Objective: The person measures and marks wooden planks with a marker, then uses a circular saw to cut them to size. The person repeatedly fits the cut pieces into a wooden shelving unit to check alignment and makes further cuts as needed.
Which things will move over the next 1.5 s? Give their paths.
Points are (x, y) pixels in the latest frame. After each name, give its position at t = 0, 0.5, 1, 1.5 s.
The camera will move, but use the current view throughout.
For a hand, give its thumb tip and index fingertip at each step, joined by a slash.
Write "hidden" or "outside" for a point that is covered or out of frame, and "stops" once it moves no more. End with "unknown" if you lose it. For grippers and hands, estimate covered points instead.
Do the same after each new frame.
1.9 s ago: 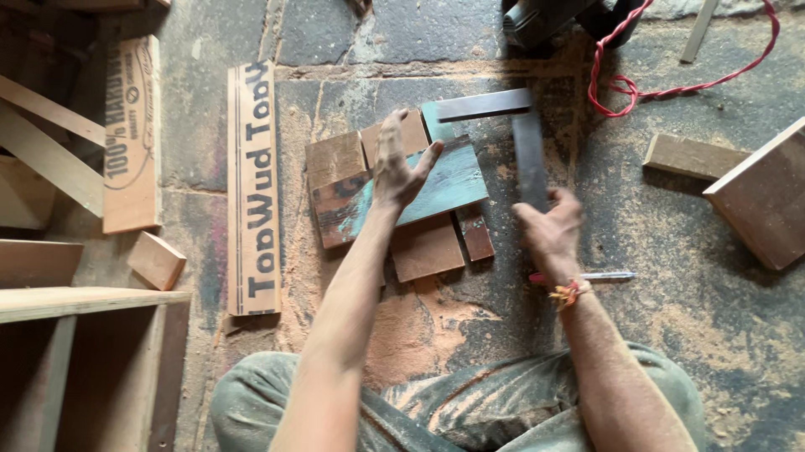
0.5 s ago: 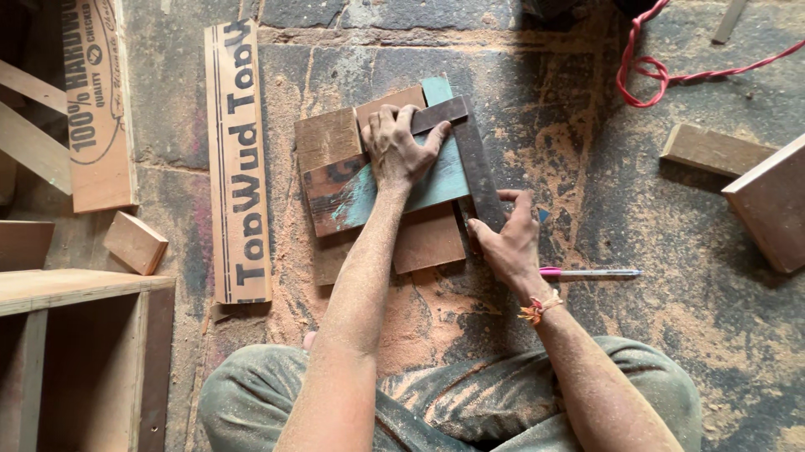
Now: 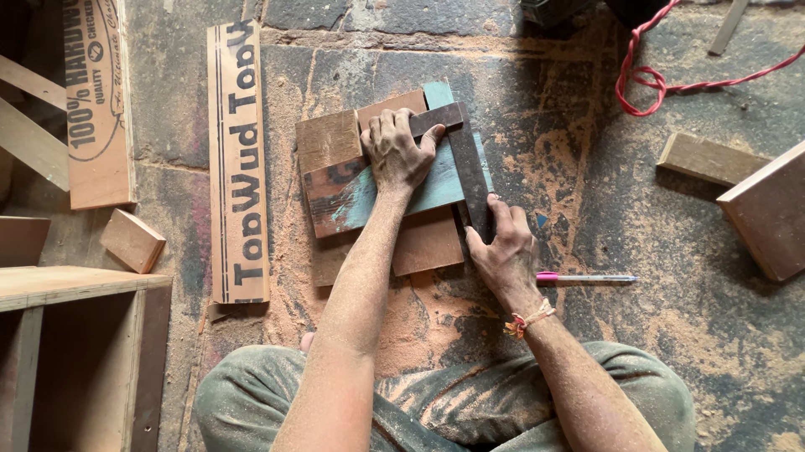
metal try square: (467, 157) (473, 177) (478, 167) (479, 169)
circular saw with red cord: (579, 13) outside outside (635, 156)
right hand: (475, 230)/(493, 200) outside outside (760, 42)/(679, 97)

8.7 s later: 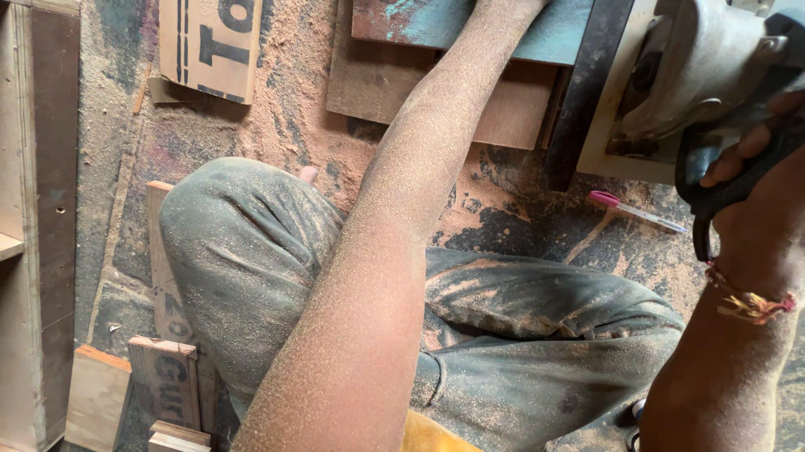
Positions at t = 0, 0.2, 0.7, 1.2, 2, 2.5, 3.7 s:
metal try square: hidden hidden hidden (596, 33) (583, 30) (573, 25) outside
plank with teal and reddish-brown faces: hidden hidden hidden outside outside outside (481, 5)
circular saw with red cord: (698, 88) (707, 77) (716, 50) outside outside outside outside
right hand: outside/(769, 135) outside/(778, 114) outside/(795, 61) outside outside outside (665, 94)/(719, 74)

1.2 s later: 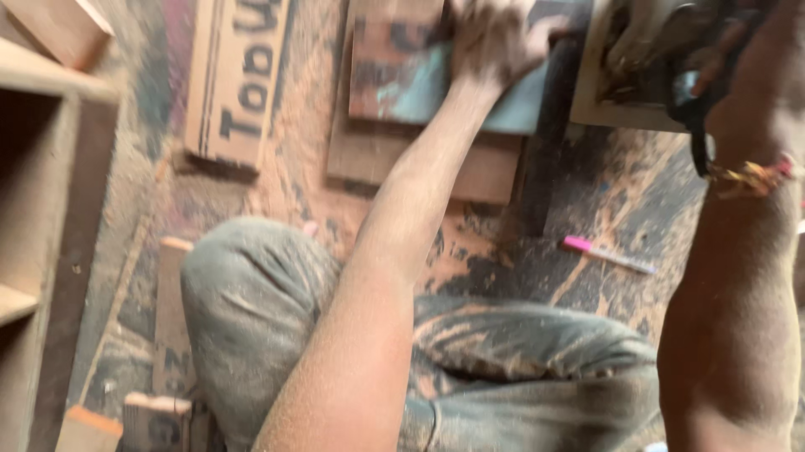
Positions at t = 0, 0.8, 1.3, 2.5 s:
metal try square: (553, 107) (542, 106) (534, 101) (678, 75)
plank with teal and reddish-brown faces: (443, 78) (455, 85) (448, 82) (455, 89)
circular saw with red cord: (667, 56) outside outside outside
left hand: (560, 29)/(536, 0) (552, 12)/outside (540, 13)/outside (470, 123)/(479, 51)
right hand: (798, 10)/(747, 16) outside outside/(785, 146) (622, 153)/(664, 136)

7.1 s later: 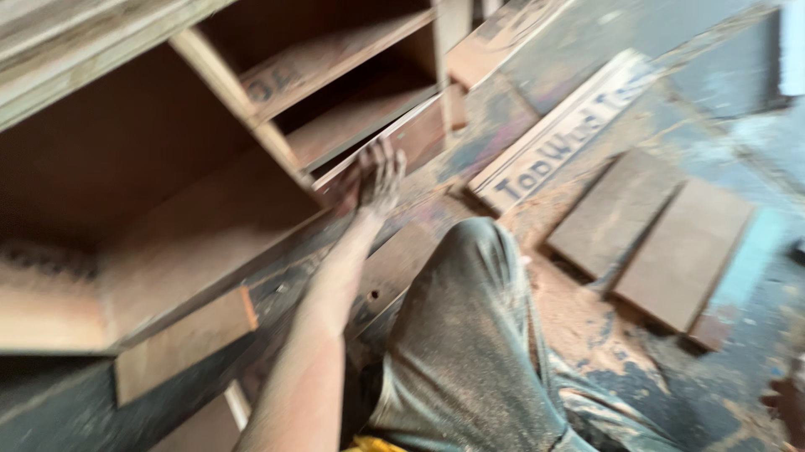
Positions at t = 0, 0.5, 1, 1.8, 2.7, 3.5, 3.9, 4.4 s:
plank with teal and reddish-brown faces: (390, 153) (450, 226) (479, 354) stops
pen with pink cap: hidden outside (513, 410) (501, 431) (494, 439) (506, 398) (503, 426) outside
left hand: (391, 162)/(402, 134) (430, 277)/(435, 225) (438, 417)/(438, 317) (432, 413)/(439, 320) (432, 415)/(439, 321) (430, 413)/(440, 320) (431, 416)/(439, 321) (436, 413)/(444, 315)
right hand: (777, 389)/(785, 389) outside (498, 380)/(502, 355) (474, 374)/(480, 367) (481, 383)/(482, 375) (478, 355)/(485, 344) (482, 370)/(484, 363) (582, 423)/(586, 416)

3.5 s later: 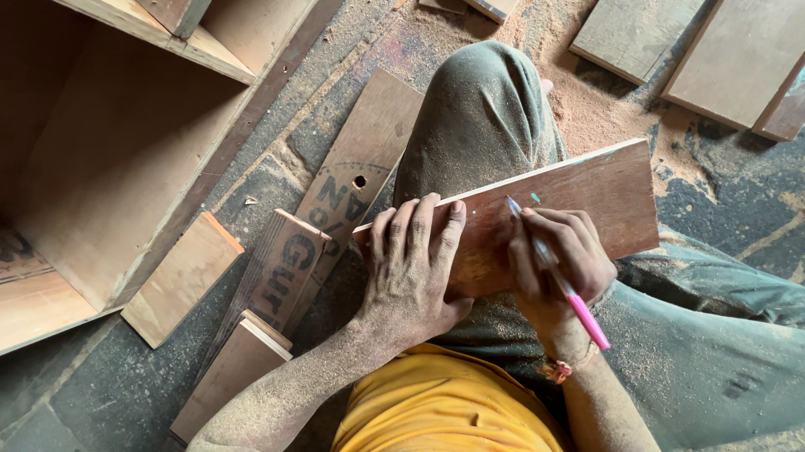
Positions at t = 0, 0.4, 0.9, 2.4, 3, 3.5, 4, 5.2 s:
plank with teal and reddish-brown faces: (509, 223) (509, 225) (514, 232) (283, 199) (293, 143) outside (707, 20) (713, 42)
pen with pink cap: (558, 274) (556, 301) (695, 342) outside outside (771, 140) (786, 136) (765, 205)
narrow teal and brown wood strip: (787, 103) (787, 103) (787, 103) (787, 103) (787, 103) outside outside outside
left hand: (466, 298)/(460, 202) (468, 300)/(458, 203) (473, 298)/(467, 199) (307, 244)/(237, 194) (314, 217)/(230, 152) (764, 36)/outside (668, 98)/outside (779, 42)/outside
right hand: (515, 230)/(522, 216) (521, 244)/(523, 236) (651, 276)/(656, 269) outside outside (725, 129)/(773, 128) (745, 134)/(786, 127) outside

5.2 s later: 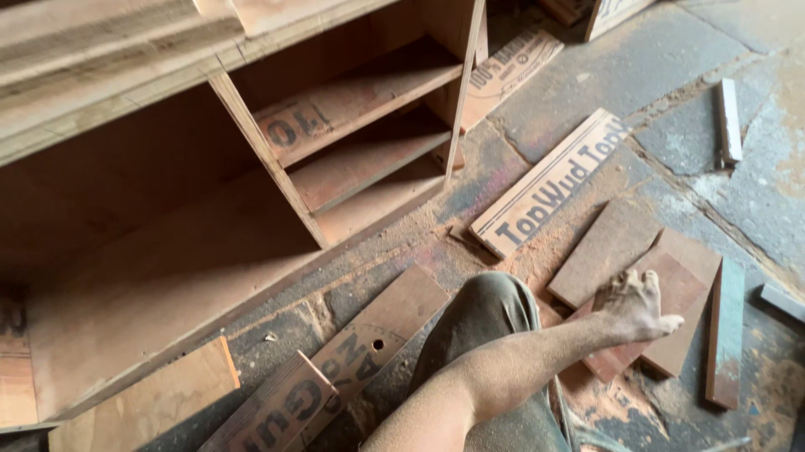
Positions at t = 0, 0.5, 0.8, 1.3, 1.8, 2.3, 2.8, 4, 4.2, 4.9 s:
plank with teal and reddish-brown faces: (635, 314) (631, 314) (631, 315) (631, 315) (635, 316) (635, 316) (635, 316) (635, 316) (635, 316) (618, 309)
squarish brown board with peeling paint: outside outside outside outside outside (494, 217) (387, 141) (434, 191) (589, 289) outside
left hand: (676, 325)/(646, 282) (647, 346)/(620, 305) (629, 339)/(604, 308) (628, 338)/(605, 297) (715, 368)/(696, 334) (478, 230)/(469, 220) (376, 164)/(354, 177) (416, 184)/(415, 180) (570, 282)/(567, 274) (620, 343)/(608, 274)
right hand: (718, 400)/(736, 407) outside (687, 431)/(679, 442) outside outside (677, 375)/(683, 359) (655, 389)/(651, 385) (638, 387)/(633, 382) (740, 403)/(684, 375) outside

